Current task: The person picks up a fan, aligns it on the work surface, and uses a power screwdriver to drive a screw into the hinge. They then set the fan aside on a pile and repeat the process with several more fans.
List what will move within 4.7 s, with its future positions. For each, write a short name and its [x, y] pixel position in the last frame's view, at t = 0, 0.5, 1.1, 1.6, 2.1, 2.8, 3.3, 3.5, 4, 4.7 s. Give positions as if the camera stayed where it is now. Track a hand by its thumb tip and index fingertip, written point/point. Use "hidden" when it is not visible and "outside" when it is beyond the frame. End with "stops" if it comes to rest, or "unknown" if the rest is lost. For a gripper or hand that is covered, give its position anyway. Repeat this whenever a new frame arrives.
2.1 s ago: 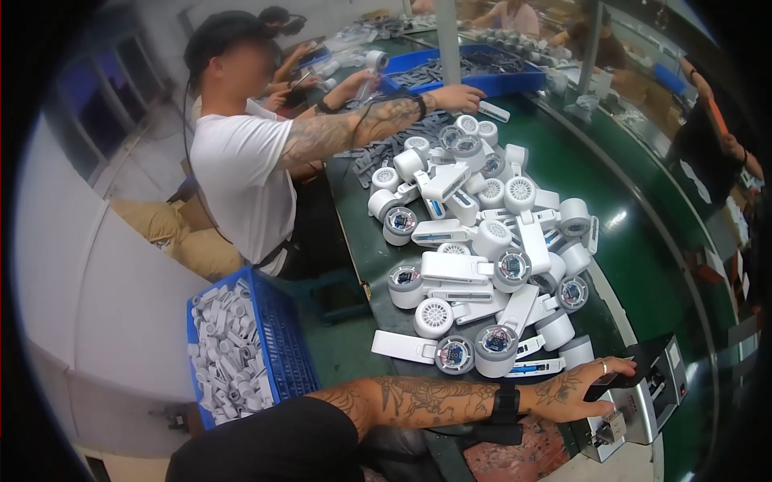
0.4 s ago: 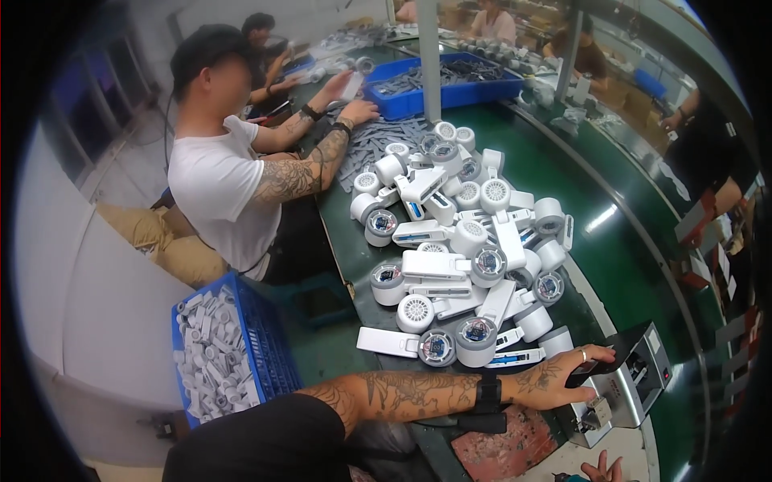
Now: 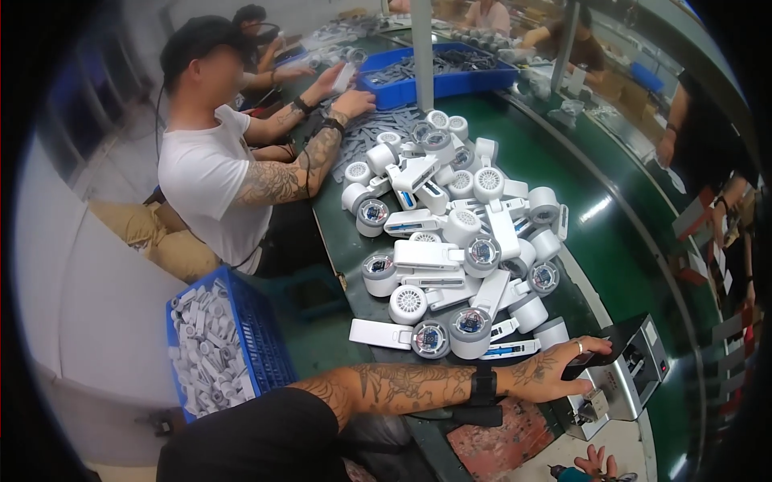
teal power screwdriver: [572, 476] hidden hidden hidden [564, 476] outside outside [588, 477] outside outside
right hand: [602, 480]/[612, 457] [603, 479]/[627, 463] outside/[634, 472] outside/[617, 464] outside/[622, 472] outside/[619, 472] [579, 468]/[612, 453] [569, 464]/[609, 451] outside/[607, 469] outside

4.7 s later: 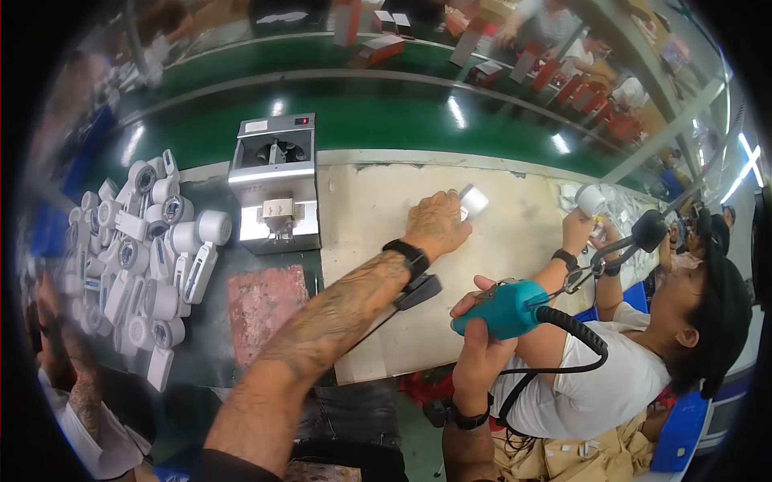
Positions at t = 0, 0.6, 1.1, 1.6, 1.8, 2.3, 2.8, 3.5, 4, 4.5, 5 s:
teal power screwdriver: [504, 310] [405, 317] [328, 300] [318, 296] [318, 292] [320, 295] [319, 298] [290, 147] [297, 191] [300, 231] [303, 213]
white folding handheld fan: [461, 213] [310, 313] [305, 321] [304, 323] [301, 323] [300, 325] [299, 323] [287, 299] [287, 298] stops
left hand: [467, 226]/[448, 209] [311, 325]/[309, 306] [315, 332]/[306, 309] [316, 334]/[303, 309] [314, 333]/[300, 310] [314, 337]/[300, 318] [314, 334]/[300, 315] [303, 316]/[298, 279] stops
right hand: [475, 318]/[483, 282] [409, 333]/[381, 275] [320, 325]/[311, 263] [304, 313]/[302, 257] [311, 306]/[299, 251] [308, 322]/[300, 250] [291, 323]/[295, 260] [257, 147]/[270, 161] [268, 184]/[274, 188] [269, 239]/[290, 226] [278, 209]/[287, 218]

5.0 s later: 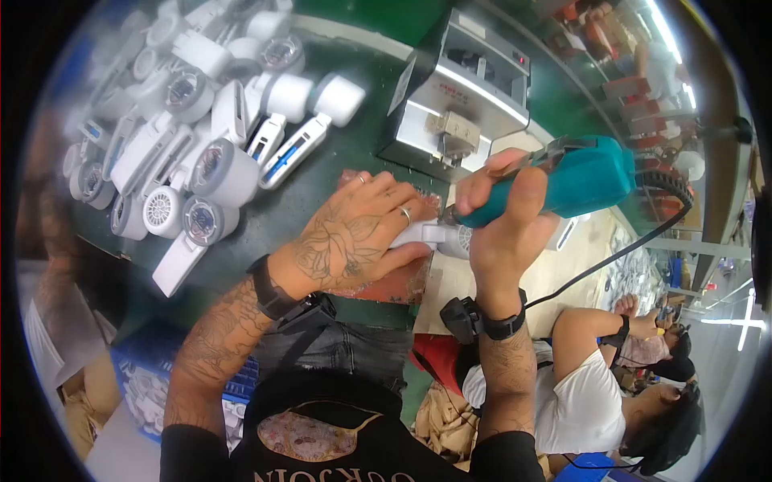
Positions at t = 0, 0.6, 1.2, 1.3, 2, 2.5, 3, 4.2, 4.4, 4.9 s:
teal power screwdriver: [552, 187] [570, 192] [549, 246] [546, 241] [615, 278] [582, 232] [576, 241] [570, 246] stops
white folding handheld fan: [426, 235] [422, 237] [425, 238] [424, 238] [411, 270] [65, 159] [78, 125] stops
left hand: [418, 250]/[423, 212] [411, 242]/[431, 210] [410, 246]/[428, 214] [411, 244]/[425, 215] [392, 280]/[402, 240] [75, 163]/[73, 153] [185, 229]/[149, 185] [411, 134]/[408, 116] [406, 133]/[405, 121] [406, 141]/[405, 128]
right hand: [547, 172]/[497, 161] [562, 170]/[510, 150] [548, 236]/[495, 212] [541, 219]/[495, 214] [644, 278]/[620, 236] [581, 217]/[567, 193] [571, 234]/[557, 205] [558, 243]/[542, 206] stops

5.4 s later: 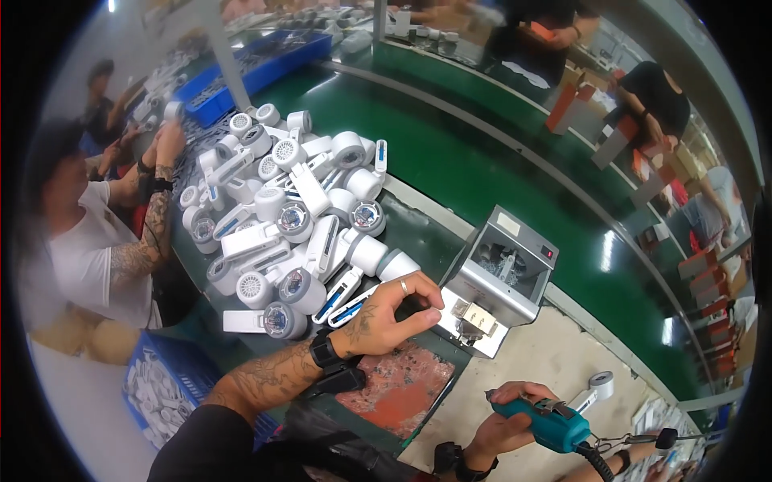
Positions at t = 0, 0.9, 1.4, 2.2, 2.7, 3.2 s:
teal power screwdriver: [545, 422] [545, 420] [547, 420] [537, 418] [535, 445] outside
left hand: [433, 315]/[438, 306] [439, 315]/[444, 308] [442, 316]/[445, 310] [430, 310]/[433, 308] [518, 396]/[526, 382] [590, 401]/[591, 376]
right hand: [523, 422]/[532, 386] [522, 416]/[532, 384] [524, 418]/[533, 384] [504, 407]/[522, 378] [508, 433]/[530, 414] outside/[536, 471]

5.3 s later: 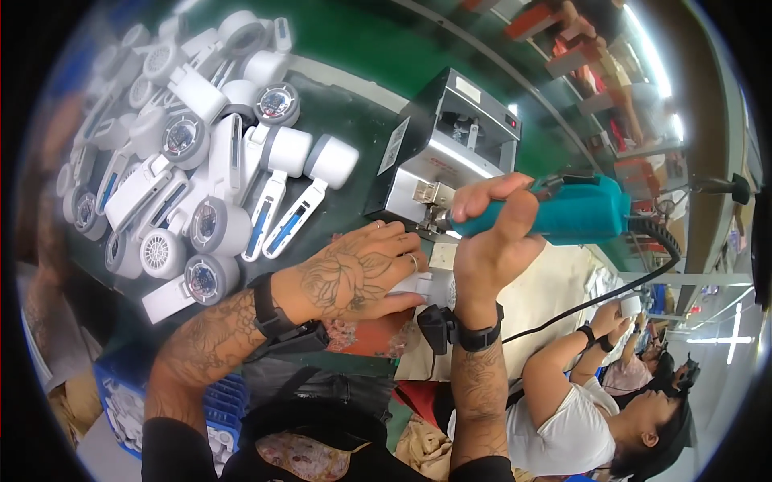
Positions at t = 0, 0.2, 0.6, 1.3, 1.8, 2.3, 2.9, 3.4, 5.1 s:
teal power screwdriver: [549, 213] [554, 256] [542, 277] [558, 251] [554, 242] [535, 307] [532, 291] [578, 270] [535, 256]
white folding handheld fan: [422, 287] [418, 286] [417, 285] [415, 282] [415, 281] [416, 282] [418, 279] [440, 267] [413, 200]
left hand: [415, 301]/[415, 270] [412, 298]/[411, 268] [412, 299]/[410, 269] [413, 294]/[410, 267] [411, 290]/[412, 267] [407, 293]/[409, 270] [403, 294]/[419, 269] [408, 258]/[432, 252] [376, 213]/[398, 193]
right hand: [531, 197]/[491, 184] [546, 252]/[498, 214] [538, 279]/[498, 236] [562, 234]/[515, 198] [550, 232]/[506, 211] [531, 314]/[496, 269] [538, 295]/[499, 268] [586, 253]/[570, 236] [530, 239]/[517, 218]

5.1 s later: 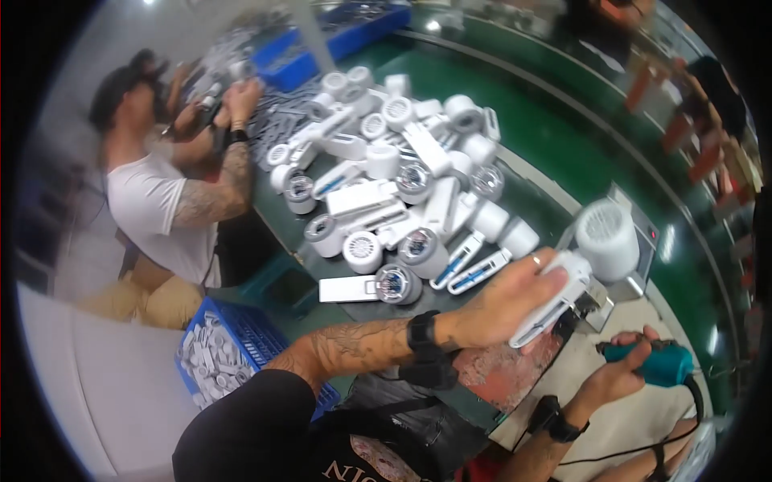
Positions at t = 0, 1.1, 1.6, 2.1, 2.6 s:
teal power screwdriver: [649, 360] [647, 356] [645, 357] [638, 355] [634, 353]
white folding handheld fan: [574, 276] [297, 140] [297, 140] hidden hidden
left hand: [548, 278]/[564, 272] [359, 296]/[357, 278] [361, 288]/[361, 267] [428, 290]/[436, 269] [685, 254]/[678, 267]
right hand: [649, 342]/[645, 325] [645, 340]/[641, 322] [642, 340]/[638, 322] [616, 334]/[622, 328] [615, 331]/[625, 325]

